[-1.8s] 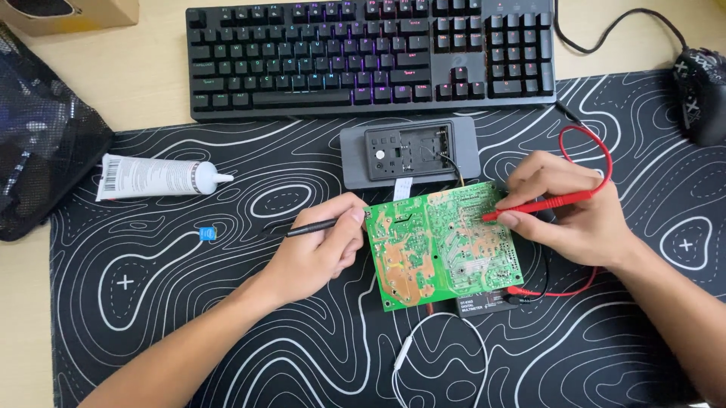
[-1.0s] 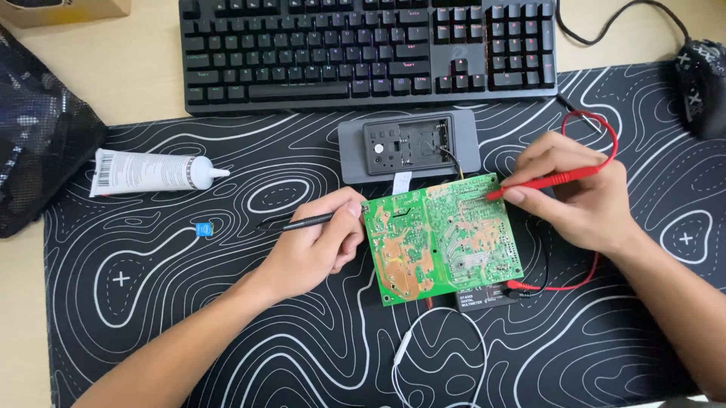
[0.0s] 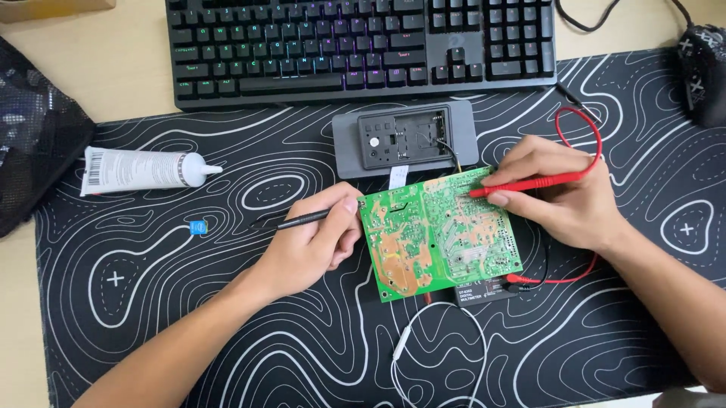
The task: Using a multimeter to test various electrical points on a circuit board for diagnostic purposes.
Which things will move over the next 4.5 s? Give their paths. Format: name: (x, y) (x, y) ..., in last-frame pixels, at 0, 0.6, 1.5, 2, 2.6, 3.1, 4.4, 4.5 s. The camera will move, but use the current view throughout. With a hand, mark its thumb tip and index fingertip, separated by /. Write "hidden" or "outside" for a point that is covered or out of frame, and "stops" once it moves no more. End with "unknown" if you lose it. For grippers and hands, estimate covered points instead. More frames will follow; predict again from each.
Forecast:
red multimeter probe: (529, 184) (550, 166) (530, 180) (532, 178) (541, 174) (549, 172) (531, 190) (531, 189)
right hand: (490, 197)/(486, 182) (511, 179)/(513, 166) (492, 194)/(486, 179) (493, 192)/(489, 178) (501, 185)/(502, 176) (507, 180)/(511, 174) (492, 201)/(487, 186) (494, 197)/(489, 184)

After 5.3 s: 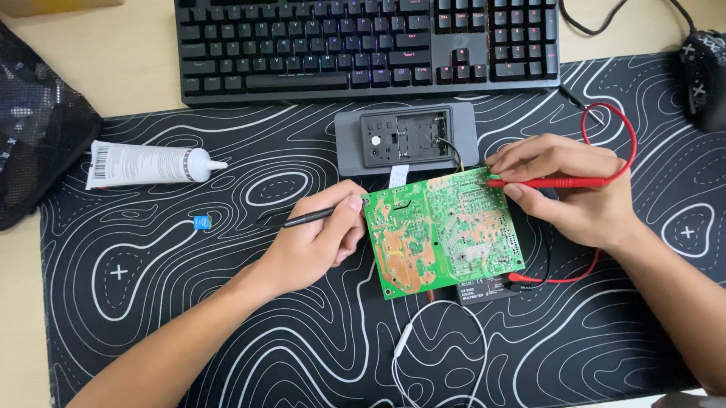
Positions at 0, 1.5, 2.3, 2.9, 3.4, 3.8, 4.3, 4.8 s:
red multimeter probe: (549, 182) (549, 176) (553, 175) (537, 186) (540, 184) (550, 175) (558, 169) (544, 175)
right hand: (504, 189)/(503, 182) (505, 187)/(501, 178) (511, 185)/(509, 182) (500, 201)/(492, 191) (502, 196)/(496, 190) (512, 183)/(508, 185) (517, 177)/(519, 180) (504, 186)/(502, 177)

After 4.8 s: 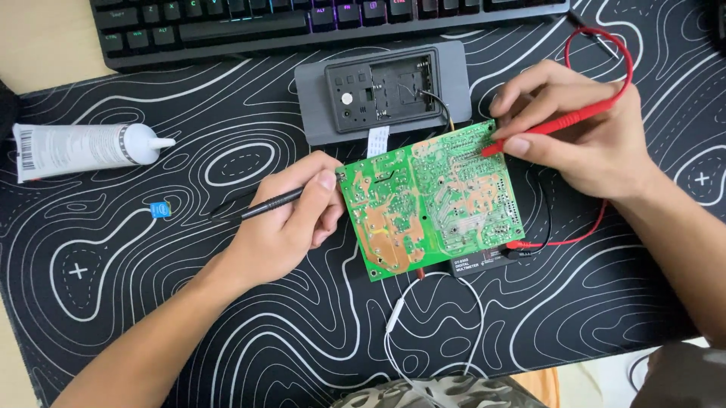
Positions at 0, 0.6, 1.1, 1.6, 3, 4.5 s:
red multimeter probe: (549, 127) (537, 136) (553, 127) (558, 120) (564, 106) (543, 145)
right hand: (502, 143)/(499, 132) (490, 152)/(487, 135) (504, 135)/(500, 136) (511, 129)/(503, 133) (512, 123)/(504, 122) (490, 149)/(492, 142)

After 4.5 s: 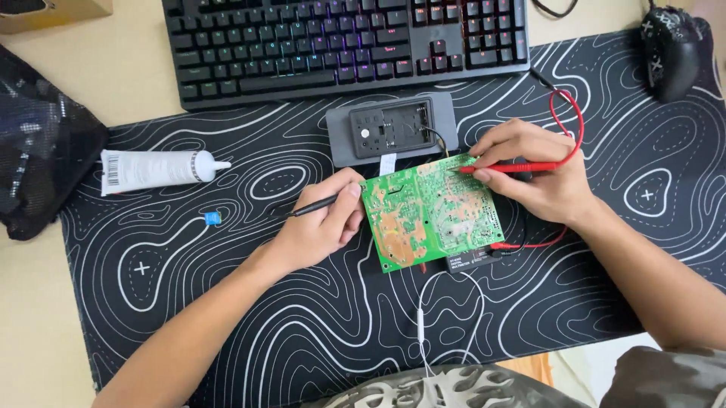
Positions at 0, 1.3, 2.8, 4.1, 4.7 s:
red multimeter probe: (512, 168) (530, 156) stops
right hand: (474, 171)/(475, 166) (492, 164)/(496, 159) (497, 162)/(499, 158) (493, 173)/(494, 165) (492, 163)/(496, 157)

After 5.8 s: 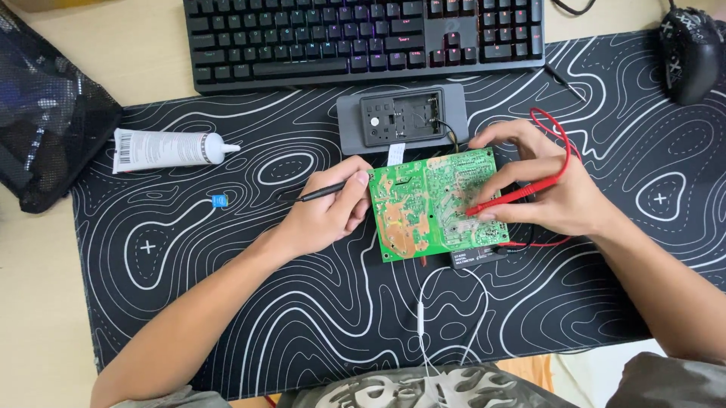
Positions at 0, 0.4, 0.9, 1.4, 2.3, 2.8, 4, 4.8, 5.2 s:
red multimeter probe: (514, 195) (518, 209) (519, 197) (533, 187) (532, 182) (533, 181) (530, 187) stops
black multimeter probe: (331, 188) (331, 186) (332, 186) (330, 183) (314, 185) (333, 190) (370, 205) (361, 210) (324, 182)
left hand: (366, 176)/(370, 197) (367, 175)/(371, 196) (367, 175)/(370, 197) (366, 172)/(369, 197) (356, 170)/(338, 197) (374, 185)/(347, 209) (390, 194)/(368, 210) (388, 196)/(367, 213) (365, 176)/(343, 196)
right hand: (484, 217)/(479, 202) (487, 227)/(473, 215) (483, 210)/(474, 202) (495, 199)/(489, 193) (494, 194)/(490, 187) (492, 192)/(491, 184) (491, 201)/(481, 192) (487, 203)/(477, 191) (486, 198)/(481, 192)

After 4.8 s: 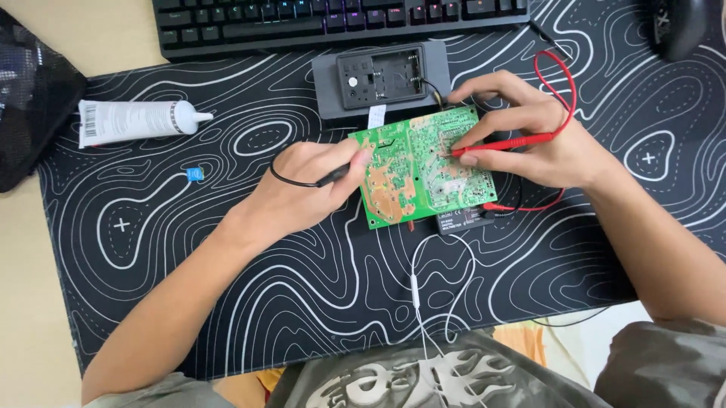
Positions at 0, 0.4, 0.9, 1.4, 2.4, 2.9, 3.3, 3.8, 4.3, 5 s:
red multimeter probe: (505, 144) (506, 143) (507, 143) (506, 143) (515, 130) (503, 132) (510, 129) (520, 121) (524, 121) (512, 114)
black multimeter probe: (337, 173) (297, 145) (295, 140) (300, 134) stops
left hand: (364, 157)/(344, 177) (340, 137)/(318, 159) (339, 130)/(311, 159) (343, 122)/(319, 165) (343, 125)/(335, 162) stops
right hand: (467, 161)/(457, 149) (466, 155)/(461, 150) (468, 156)/(460, 147) (466, 158)/(458, 148) (472, 143)/(470, 132) (463, 144)/(460, 129) (469, 141)/(467, 132) (479, 132)/(477, 126) (484, 136)/(489, 122) (480, 132)/(477, 123)

